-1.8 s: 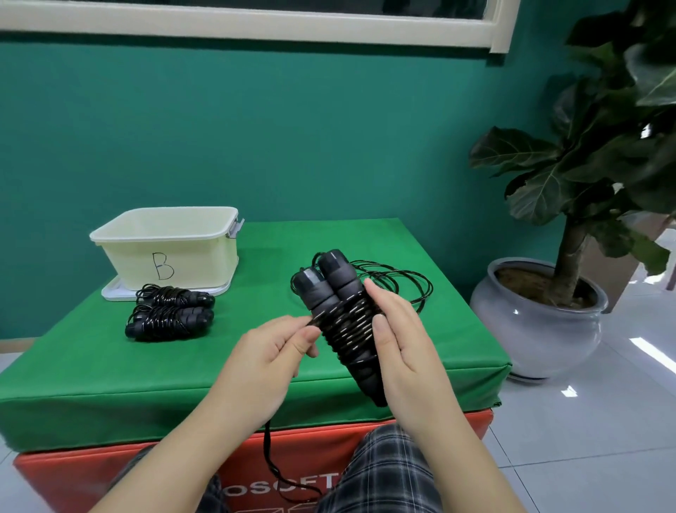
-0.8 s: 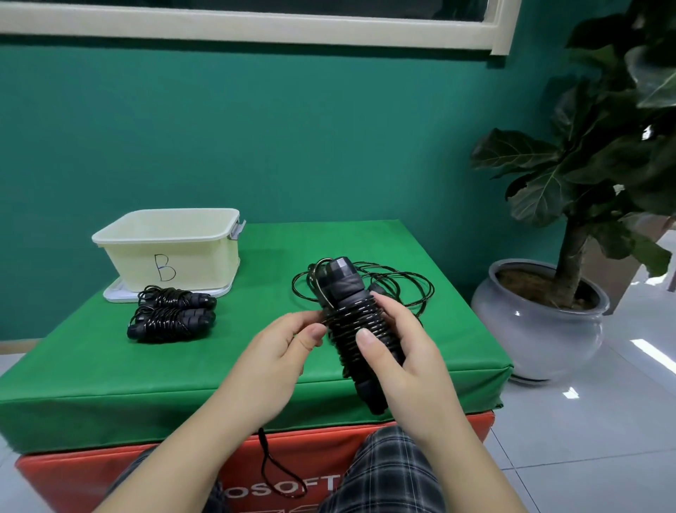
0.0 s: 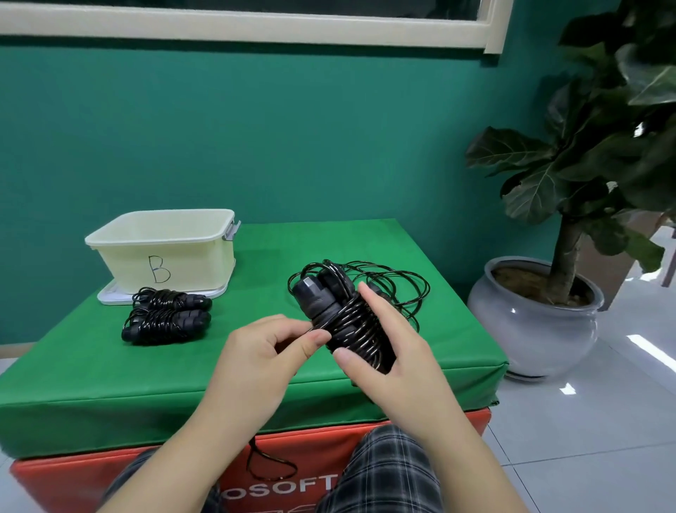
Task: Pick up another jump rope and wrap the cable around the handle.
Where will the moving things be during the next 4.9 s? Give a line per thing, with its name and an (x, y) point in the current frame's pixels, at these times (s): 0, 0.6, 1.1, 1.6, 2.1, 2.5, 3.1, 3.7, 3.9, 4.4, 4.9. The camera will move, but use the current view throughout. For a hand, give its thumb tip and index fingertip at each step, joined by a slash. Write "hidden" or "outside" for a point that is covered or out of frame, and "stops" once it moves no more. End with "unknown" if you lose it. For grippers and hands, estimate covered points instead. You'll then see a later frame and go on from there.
black jump rope with foam handles: (349, 323) (360, 324) (356, 321) (347, 333) (357, 324) (372, 316) (352, 332) (351, 342) (352, 336) (364, 321) (347, 336)
left hand: (329, 332)/(329, 331) (334, 338)/(343, 349) (330, 327)/(344, 349) (328, 328)/(330, 346) (330, 331)/(345, 324) (338, 340)/(359, 317) (325, 335)/(330, 312) (335, 336)/(324, 356) (328, 340)/(328, 352) (335, 345)/(350, 335) (313, 338)/(341, 310)
right hand: (333, 355)/(353, 282) (349, 356)/(363, 285) (350, 345)/(358, 286) (358, 343)/(358, 286) (352, 341)/(360, 279) (350, 342)/(378, 278) (351, 345)/(353, 304) (372, 322)/(361, 295) (357, 335)/(352, 286) (343, 354)/(374, 279) (330, 371)/(337, 305)

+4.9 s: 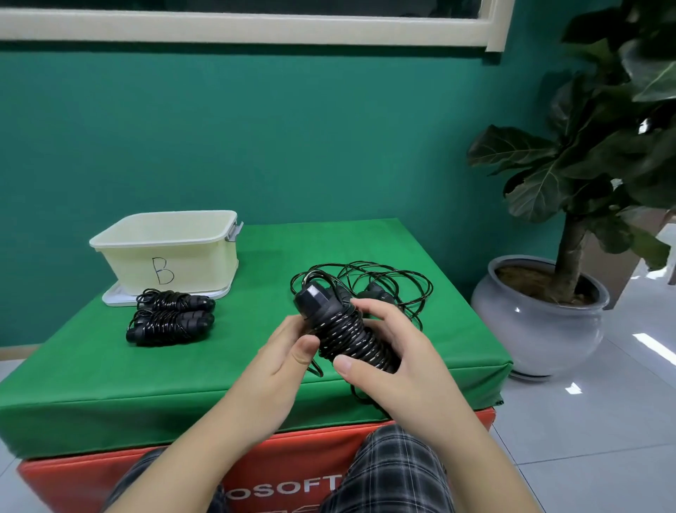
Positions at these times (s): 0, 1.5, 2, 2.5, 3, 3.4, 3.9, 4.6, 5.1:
black jump rope with foam handles: (350, 336) (378, 326) (359, 330) (341, 346) (359, 337) (344, 347) (283, 373) (269, 360) (269, 361)
left hand: (316, 338)/(344, 311) (312, 340)/(347, 309) (318, 331)/(316, 360) (308, 331)/(320, 341) (323, 341)/(344, 362) (313, 331)/(307, 350) (267, 324)/(258, 327) (270, 306)/(254, 321) (279, 329)/(261, 320)
right hand: (333, 371)/(339, 305) (380, 317)/(378, 279) (365, 326)/(357, 285) (366, 324)/(350, 296) (326, 370)/(358, 298) (328, 358)/(335, 310) (280, 349)/(276, 317) (274, 333)/(270, 312) (279, 339)/(277, 327)

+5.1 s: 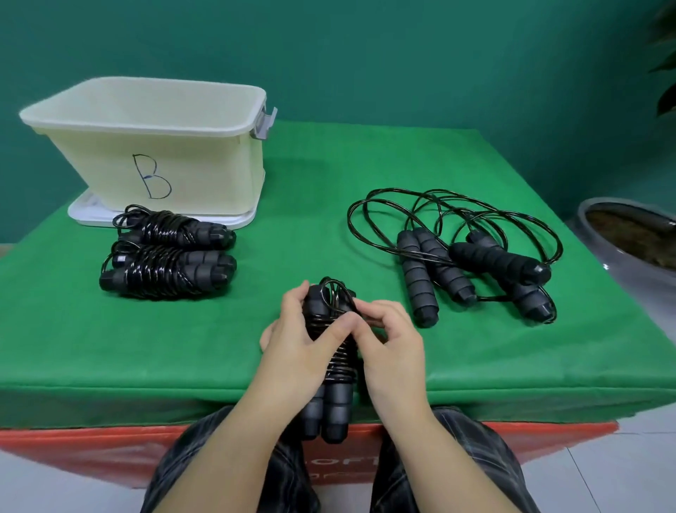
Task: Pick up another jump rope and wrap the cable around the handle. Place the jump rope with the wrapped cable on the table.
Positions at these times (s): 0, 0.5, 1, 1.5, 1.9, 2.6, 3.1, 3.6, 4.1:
black jump rope with foam handles: (332, 358) (338, 360) (332, 361) (334, 363) (336, 362) (323, 353) (336, 339) (316, 327) (188, 325)
left hand: (358, 315)/(312, 280) (359, 321)/(342, 299) (342, 313)/(334, 302) (349, 325)/(342, 301) (326, 312)/(335, 288) (279, 308)/(291, 312) (300, 301)/(286, 330) (271, 314)/(250, 360) (96, 294)/(124, 317)
right hand: (345, 317)/(347, 304) (360, 306)/(363, 272) (366, 316)/(356, 300) (360, 312)/(351, 298) (355, 321)/(351, 310) (294, 373)/(337, 292) (320, 346)/(326, 300) (289, 346)/(310, 297) (278, 325)/(298, 283)

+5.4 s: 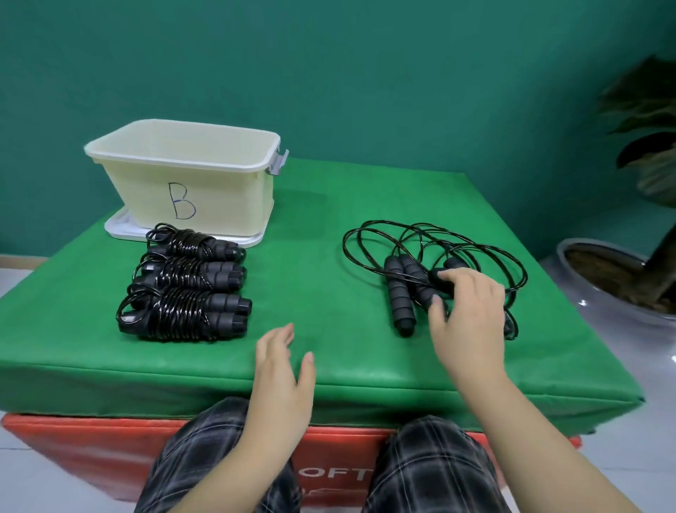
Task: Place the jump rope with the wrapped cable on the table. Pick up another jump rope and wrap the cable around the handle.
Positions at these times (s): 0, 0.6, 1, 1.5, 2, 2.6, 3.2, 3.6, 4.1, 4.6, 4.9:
black jump rope with foam handles: (456, 281) (467, 290) (469, 292) (506, 275) (526, 272) (520, 309) (498, 372) (474, 382) (457, 396) (451, 385) (468, 384)
left hand: (309, 352)/(293, 320) (333, 324)/(346, 322) (334, 325)/(346, 325) (380, 279)/(388, 248) (357, 206)/(356, 205) (322, 319)/(327, 296) (477, 373)/(476, 341) (464, 385)/(474, 347) (542, 399)/(460, 337) (455, 383)/(411, 285) (479, 398)/(482, 339)
right hand: (435, 300)/(441, 278) (449, 311)/(475, 290) (459, 319)/(489, 289) (490, 305)/(506, 286) (502, 305)/(521, 281) (501, 359)/(533, 323) (488, 436)/(532, 384) (469, 466)/(499, 372) (441, 454)/(470, 373) (470, 452)/(479, 398) (493, 440)/(498, 375)

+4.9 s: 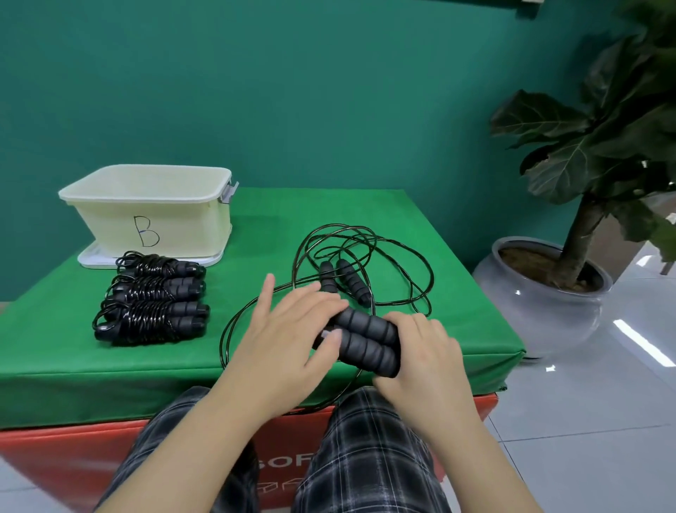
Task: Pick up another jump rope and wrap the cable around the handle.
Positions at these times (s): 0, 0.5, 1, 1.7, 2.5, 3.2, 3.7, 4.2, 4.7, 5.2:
black jump rope with foam handles: (364, 341) (358, 341) (341, 344) (377, 310) (431, 306) (418, 315) (364, 342) (297, 367) (337, 275) (386, 296)
left hand: (335, 328)/(352, 298) (340, 334)/(327, 320) (307, 305)/(309, 309) (299, 289)/(316, 287) (373, 365)/(402, 341) (277, 313)/(287, 308) (275, 275)/(282, 293) (295, 266)/(306, 288) (349, 314)/(356, 326) (374, 334)/(375, 351)
right hand: (380, 376)/(380, 329) (378, 368)/(375, 322) (359, 380)/(354, 312) (373, 348)/(378, 330) (394, 313)/(387, 316) (373, 338)/(375, 331) (350, 364)/(352, 341) (334, 418)/(334, 364) (347, 299)/(368, 277) (370, 348)/(397, 321)

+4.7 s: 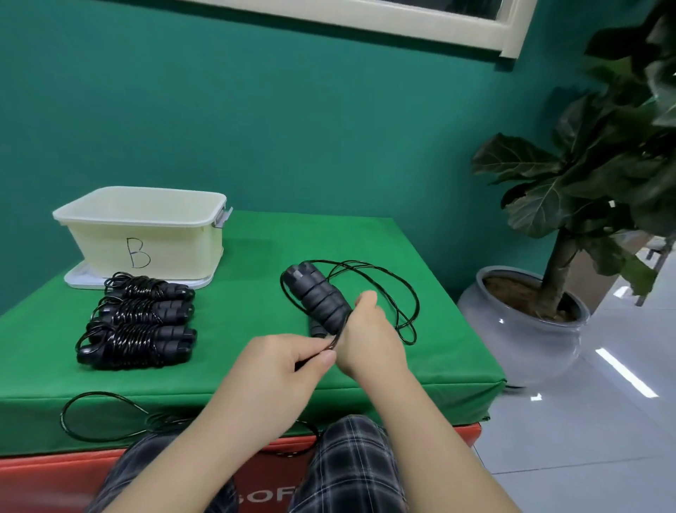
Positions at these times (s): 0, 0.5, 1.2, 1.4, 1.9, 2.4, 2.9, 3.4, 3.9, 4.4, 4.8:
black jump rope with foam handles: (325, 305) (372, 327) (373, 342) (362, 341) (363, 330) (355, 326) (347, 333) (353, 330) (366, 329) (353, 333) (351, 332)
left hand: (336, 344)/(342, 356) (359, 364)/(360, 380) (364, 364)/(355, 395) (366, 364)/(354, 381) (355, 362)/(366, 358) (345, 343)/(351, 361) (350, 357)/(315, 387) (347, 352)/(351, 354) (349, 362)/(355, 374) (360, 359)/(342, 357) (353, 356)/(342, 377)
right hand: (334, 327)/(355, 307) (355, 377)/(381, 351) (381, 340)/(382, 344) (378, 348)/(388, 339) (353, 370)/(379, 322) (365, 362)/(364, 330) (380, 349)/(368, 321) (324, 389)/(370, 314) (358, 367)/(383, 310) (349, 369)/(372, 320) (379, 352)/(365, 321)

